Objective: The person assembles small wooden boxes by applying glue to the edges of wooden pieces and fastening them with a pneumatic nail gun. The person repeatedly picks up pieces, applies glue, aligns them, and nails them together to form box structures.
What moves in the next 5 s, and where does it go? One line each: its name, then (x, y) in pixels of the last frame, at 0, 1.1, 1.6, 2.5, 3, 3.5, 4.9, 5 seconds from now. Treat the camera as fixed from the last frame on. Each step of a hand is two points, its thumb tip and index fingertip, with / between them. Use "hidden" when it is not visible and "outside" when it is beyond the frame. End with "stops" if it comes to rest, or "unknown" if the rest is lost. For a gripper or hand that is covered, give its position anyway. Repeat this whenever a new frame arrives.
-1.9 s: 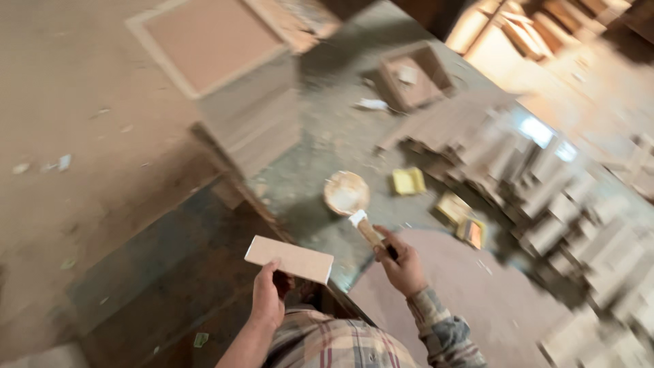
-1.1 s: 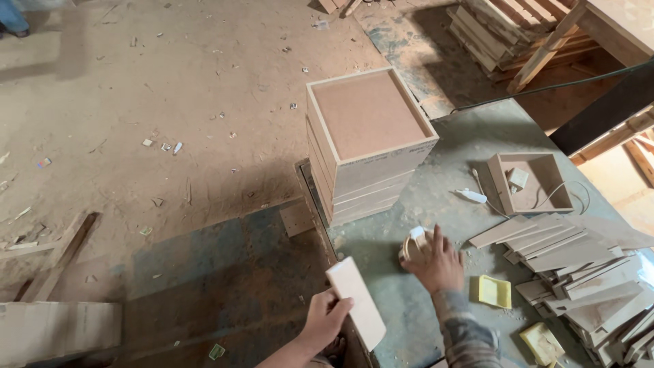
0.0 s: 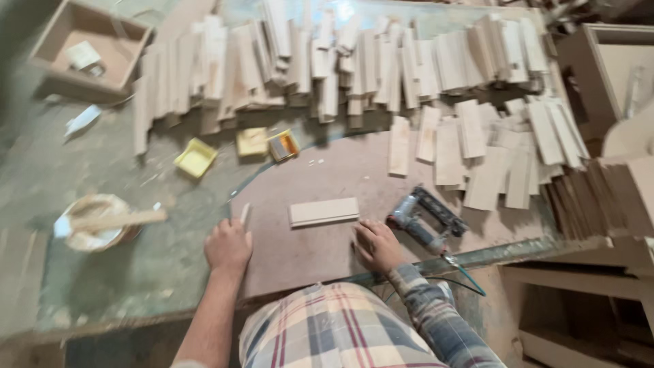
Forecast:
grooved wooden slat: (324, 212) (296, 237) (283, 229) (294, 226) (292, 227) (290, 227) (298, 245) (297, 243)
grooved wooden slat: (243, 217) (211, 247) stops
square brown board panel: hidden (592, 206) (359, 210) (296, 227) (294, 224) (291, 225) (299, 229) (299, 228)
left hand: (252, 234)/(239, 225) (324, 243)/(318, 228) (323, 238)/(320, 227) (261, 249)/(257, 238) (261, 248)/(260, 242) (259, 245)/(258, 243) (256, 240)/(263, 233) (256, 238)/(265, 230)
right hand: (359, 245)/(358, 226) (617, 244)/(617, 234) (384, 203)/(383, 199) (333, 248)/(325, 235) (329, 247)/(322, 232) (334, 247)/(327, 234) (331, 231)/(335, 231) (331, 229)/(336, 230)

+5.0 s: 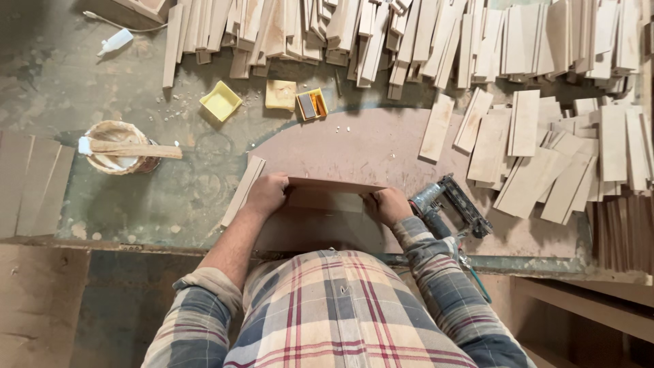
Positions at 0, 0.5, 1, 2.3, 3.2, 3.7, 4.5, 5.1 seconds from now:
grooved wooden slat: (327, 202) (327, 201) (330, 201) (326, 194) (334, 194) stops
grooved wooden slat: (243, 189) (243, 189) (243, 189) (283, 189) (304, 229) (326, 198) (313, 188) (331, 186)
square brown board panel: (333, 186) (333, 186) (337, 188) (334, 186) (334, 186) (309, 189) (313, 189) (338, 184)
left hand: (288, 190)/(298, 183) (285, 184)/(300, 180) (296, 189)/(294, 180) (283, 201)/(278, 203) (340, 239)/(336, 229) (289, 187)/(284, 170) (295, 183)/(301, 174) (294, 182)/(297, 175)
right hand: (364, 196)/(368, 199) (364, 196)/(365, 197) (366, 193)/(376, 200) (348, 226)/(342, 206) (347, 239)/(350, 228) (361, 203)/(343, 186) (352, 193)/(327, 182) (383, 196)/(384, 169)

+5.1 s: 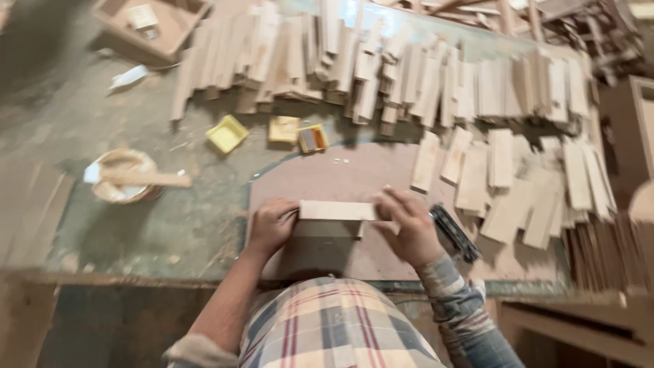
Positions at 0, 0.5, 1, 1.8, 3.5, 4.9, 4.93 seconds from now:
grooved wooden slat: (338, 211) (348, 199) (333, 209) (351, 212) stops
grooved wooden slat: hidden hidden hidden hidden (229, 243) (247, 220) (246, 220)
grooved wooden slat: hidden hidden hidden (495, 108) hidden (396, 227) (395, 226)
left hand: (295, 212)/(299, 205) (291, 215)/(281, 207) (280, 230)/(267, 229) (250, 208)/(247, 204) (237, 239)/(216, 225) (262, 234)/(255, 212) (263, 233)/(256, 212)
right hand: (381, 222)/(382, 197) (435, 246)/(443, 240) (474, 196)/(475, 191) (479, 127)/(496, 126) (415, 193)/(420, 178) (381, 225)/(382, 223) (379, 224)/(381, 223)

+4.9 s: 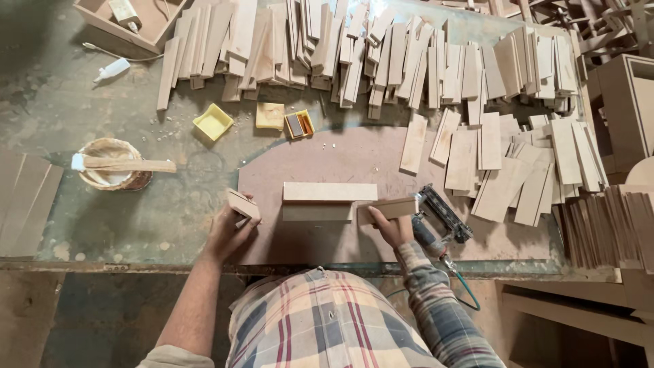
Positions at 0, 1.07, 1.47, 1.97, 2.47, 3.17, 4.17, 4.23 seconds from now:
grooved wooden slat: (317, 213) (317, 213) (317, 219) (319, 220) (321, 219) (320, 220) (339, 239) (341, 237)
grooved wooden slat: (330, 191) (330, 191) (333, 199) (332, 201) (333, 201) (331, 199) (313, 153) (318, 152)
square brown board panel: (321, 202) (321, 202) (321, 210) hidden hidden hidden (325, 190) (330, 192)
grooved wooden slat: (242, 205) (267, 204) (280, 206) (282, 206) (284, 205) (282, 206) (304, 196) (313, 199)
grooved wooden slat: (387, 211) (367, 210) (369, 211) (371, 210) (375, 209) (374, 212) (353, 191) (351, 185)
left hand: (259, 218)/(252, 197) (274, 219)/(274, 199) (267, 216)/(277, 194) (277, 213)/(281, 196) (280, 209)/(279, 200) (273, 226)/(279, 198) (305, 220)/(308, 213) (312, 224)/(312, 220)
right hand: (372, 208)/(374, 208) (354, 225)/(358, 217) (354, 226)/(356, 219) (356, 225)/(355, 221) (355, 225)/(356, 222) (356, 226)/(356, 220) (362, 244)/(369, 211) (353, 236)/(366, 209)

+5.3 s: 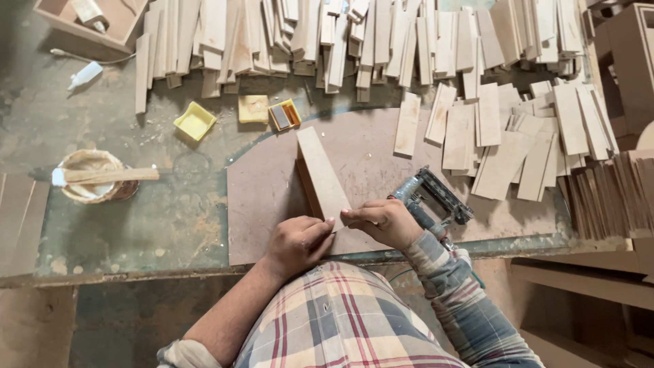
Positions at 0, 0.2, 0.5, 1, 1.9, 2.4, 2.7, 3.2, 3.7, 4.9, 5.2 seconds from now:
grooved wooden slat: hidden hidden hidden hidden hidden hidden hidden hidden hidden (307, 236) (292, 240)
grooved wooden slat: hidden hidden hidden hidden (293, 157) (294, 157) (294, 156) (294, 155) (293, 153) (272, 156) (253, 164)
square brown board panel: (306, 186) (309, 187) (307, 187) (306, 186) (305, 191) (306, 192) (306, 191) (304, 190) (305, 188) (289, 198) (273, 204)
grooved wooden slat: (324, 177) (327, 179) (326, 178) (326, 176) (324, 178) (325, 180) (326, 178) (327, 176) (328, 175) (254, 201) (229, 210)
pneumatic nail gun: (431, 202) (431, 202) (427, 204) (417, 222) (389, 250) (387, 253) (384, 253) (375, 256) (370, 256) (402, 199) (396, 202)
left hand: (330, 234)/(332, 224) (333, 234)/(331, 225) (336, 231)/(330, 228) (335, 229)/(330, 229) (337, 230)/(330, 231) (339, 231)/(332, 228) (334, 232)/(332, 227) (335, 231)/(332, 231) (334, 236)/(335, 219) (285, 248)/(245, 211) (255, 251)/(229, 227)
right hand: (353, 226)/(343, 213) (366, 224)/(358, 203) (400, 225)/(419, 196) (411, 219)/(416, 230) (400, 238)/(410, 264) (397, 236)/(416, 269) (401, 232)/(414, 261) (393, 235)/(409, 265) (394, 240)/(409, 267) (386, 206)/(405, 184) (323, 215)/(324, 212)

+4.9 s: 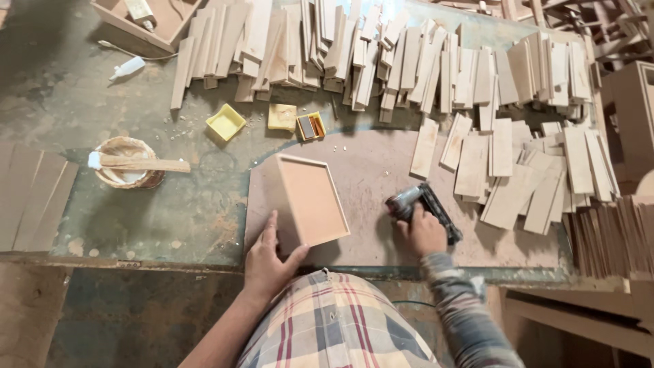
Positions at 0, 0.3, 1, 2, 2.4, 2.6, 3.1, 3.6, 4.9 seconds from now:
grooved wooden slat: (327, 240) (306, 244) hidden hidden hidden hidden hidden hidden hidden
grooved wooden slat: (302, 160) (277, 167) hidden hidden hidden hidden hidden hidden hidden
square brown board panel: (314, 201) (291, 207) (304, 188) (308, 191) (310, 194) (309, 192) stops
grooved wooden slat: (338, 199) (328, 192) (322, 180) (325, 186) (328, 186) (327, 186) (327, 185) (329, 184) (329, 180)
grooved wooden slat: (280, 201) (249, 208) hidden hidden hidden hidden hidden hidden hidden
pneumatic nail gun: (423, 213) (419, 214) (419, 214) (407, 223) (409, 247) (416, 247) (411, 244) (404, 246) (393, 246)
left hand: (306, 249)/(269, 210) (272, 250)/(246, 226) (325, 238)/(318, 201) (336, 233)/(331, 225) (339, 234)/(333, 226) (340, 234)/(335, 225) (342, 234)/(337, 226) (339, 236)/(339, 222) (337, 236)/(339, 221)
right hand: (399, 221)/(418, 201) (337, 223)/(338, 221) (348, 229)/(341, 214) (402, 223)/(414, 220) (419, 230)/(414, 255) (440, 234)/(432, 266) (418, 232)/(422, 263) (414, 235)/(416, 264) (402, 235)/(405, 264)

